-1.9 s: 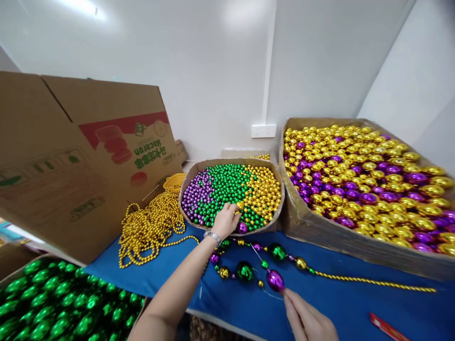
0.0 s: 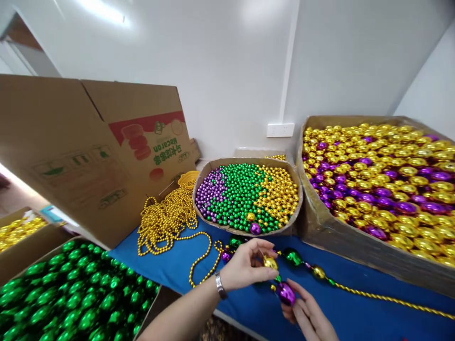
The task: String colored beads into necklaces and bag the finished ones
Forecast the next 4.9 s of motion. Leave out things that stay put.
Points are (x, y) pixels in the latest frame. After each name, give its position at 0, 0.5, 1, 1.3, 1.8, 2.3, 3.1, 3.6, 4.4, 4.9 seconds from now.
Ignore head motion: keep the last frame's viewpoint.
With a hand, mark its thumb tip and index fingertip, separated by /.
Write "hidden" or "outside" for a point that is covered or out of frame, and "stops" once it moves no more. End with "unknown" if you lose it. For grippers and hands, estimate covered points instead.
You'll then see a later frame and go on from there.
long threading needle: hidden hidden (257, 251) (258, 251) (275, 257) (299, 267) (312, 269) (270, 277) (269, 293) (272, 288)
multicolored bead necklace: (238, 258) (238, 258) (238, 258) (238, 258) (238, 258) (266, 278) (260, 273) stops
large purple bead: (286, 293) (287, 294) (288, 295) (291, 294) (298, 299) (290, 301) stops
small green bead: (278, 278) (277, 279) (277, 279) (279, 278) (287, 287) (292, 295) (301, 311) stops
large gold bead: (270, 265) (269, 265) (268, 266) (270, 265) (278, 276) (285, 284) (321, 330) stops
small purple bead: hidden hidden (234, 221) (254, 242) (271, 267) (282, 285) outside stops
left hand: (278, 277)/(274, 248) (214, 220)/(215, 218) (231, 219)/(235, 216) (252, 241)/(257, 237) (272, 265)/(270, 259) (290, 255)/(291, 255) (143, 323)/(139, 322) unknown

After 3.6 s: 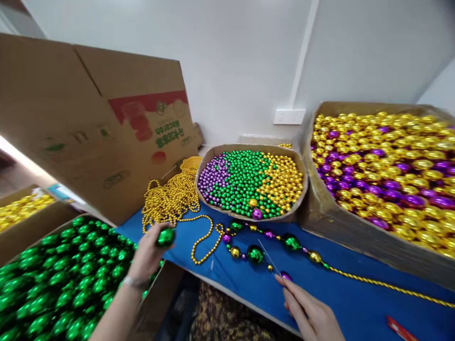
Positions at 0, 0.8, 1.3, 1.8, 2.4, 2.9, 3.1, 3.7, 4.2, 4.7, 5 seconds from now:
long threading needle: (269, 257) (266, 271) (269, 267) (275, 269) (280, 241) (292, 235) (286, 239) (286, 245) (288, 242) (290, 240) (308, 248)
large green bead: hidden (247, 233) (253, 238) (261, 245) (291, 263) (305, 261) (299, 262) (296, 264) (293, 263) (298, 264) (311, 265)
small gold bead: hidden hidden hidden hidden hidden (284, 213) (280, 219) (279, 224) (290, 245) (293, 246) (305, 253)
right hand: (287, 295)/(275, 276) (286, 304)/(274, 283) (285, 300)/(274, 280) (289, 295)/(278, 278) (308, 292)/(295, 276) (320, 291)/(307, 275) (315, 292)/(302, 277) (311, 293)/(299, 277) (308, 285)/(298, 279) (312, 282)/(303, 280) (326, 279)/(317, 274)

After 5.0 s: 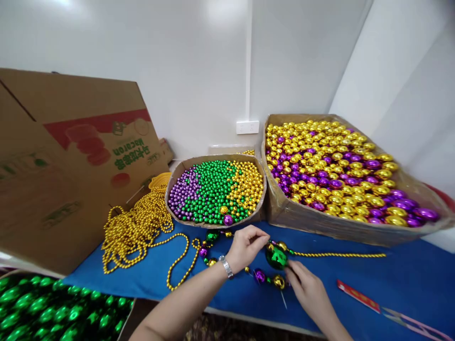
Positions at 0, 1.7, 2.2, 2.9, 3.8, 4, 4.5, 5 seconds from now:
long threading needle: (272, 242) (389, 249) (326, 236) (254, 254) (256, 263) (256, 264) (245, 249) (244, 250)
multicolored bead necklace: (238, 256) (233, 248) (227, 254) stops
large green bead: (277, 257) (257, 262) stops
small gold bead: (271, 247) (271, 265) (271, 265) (271, 265) (271, 265) (271, 265) hidden hidden
large purple bead: (227, 220) (227, 220) (230, 220) (233, 232) (239, 246) (240, 249) (262, 268) (259, 268)
left hand: (268, 236)/(270, 238) (230, 266)/(228, 255) (235, 223)/(233, 212) (229, 224)/(236, 223) (241, 242)/(242, 237) (245, 249)/(247, 242) (203, 212)/(207, 212) (217, 217)/(219, 213)
right hand: (289, 266)/(283, 264) (370, 258)/(367, 262) (316, 266)/(310, 260) (277, 285)/(267, 274) (276, 284)/(265, 275) (274, 285)/(264, 276) (276, 284)/(268, 274) (273, 284)/(264, 274)

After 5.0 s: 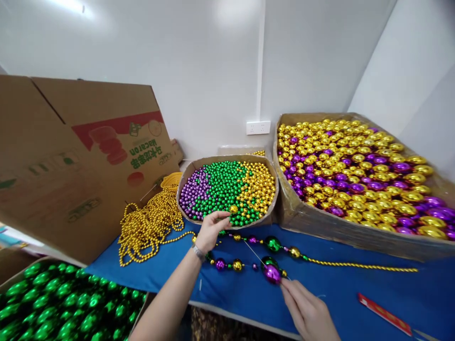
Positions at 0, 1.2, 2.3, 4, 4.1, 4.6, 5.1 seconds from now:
long threading needle: (255, 254) (262, 250) (262, 263) (253, 246) (251, 247) (252, 248) (254, 252)
large purple bead: (272, 274) (279, 272) (279, 277) (280, 283) (279, 283) (282, 282) (288, 285)
small green bead: hidden (270, 259) hidden (271, 271) (270, 271) (272, 269) (277, 274)
large gold bead: (234, 209) (237, 210) (254, 252) (262, 258) (261, 259) (261, 258) (265, 263)
left hand: (227, 218)/(230, 214) (240, 213)/(241, 205) (261, 264)/(262, 239) (204, 203)/(203, 201) (212, 208)/(213, 206) (244, 237)/(246, 232) (248, 241)/(250, 237)
right hand: (287, 291)/(277, 281) (293, 289)/(284, 279) (295, 295)/(284, 283) (291, 288)/(282, 271) (289, 287)/(280, 272) (292, 290)/(285, 273) (297, 293)/(290, 276)

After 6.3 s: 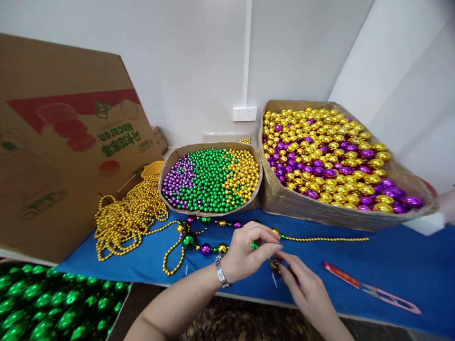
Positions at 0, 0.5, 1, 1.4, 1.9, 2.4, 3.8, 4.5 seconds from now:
long threading needle: hidden (298, 229) (382, 221) (313, 227) (302, 231) (281, 237) (253, 255) (248, 234)
multicolored bead necklace: (223, 241) (224, 241) (228, 245) (219, 250) stops
large green bead: hidden hidden hidden hidden hidden hidden (239, 237) (261, 251)
left hand: (279, 246)/(280, 249) (282, 262)/(281, 235) (239, 260)/(250, 249) (132, 275)/(128, 265) unknown
right hand: (284, 267)/(274, 251) (293, 253)/(286, 251) (360, 245)/(352, 244) (311, 252)/(304, 247) (304, 256)/(296, 251) (287, 262)/(280, 257) (267, 274)/(257, 265) (274, 271)/(266, 262)

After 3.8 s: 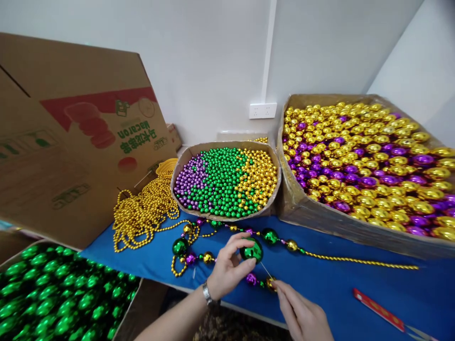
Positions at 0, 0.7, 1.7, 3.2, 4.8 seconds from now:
long threading needle: (267, 271) (261, 245) (268, 245) (327, 246) (387, 252)
multicolored bead necklace: (229, 254) (229, 254) (229, 254) (231, 257) (282, 251)
large green bead: (251, 250) (275, 268) (283, 268) (304, 289) (303, 266)
small gold bead: hidden hidden (259, 232) (309, 285) (322, 275)
left hand: (253, 262)/(252, 242) (245, 207)/(249, 202) (261, 231)/(262, 227) (320, 303)/(321, 272) (352, 210)/(358, 208)
right hand: (283, 296)/(271, 282) (292, 295)/(281, 281) (303, 296)/(293, 283) (325, 276)/(314, 268) (387, 281)/(361, 268)

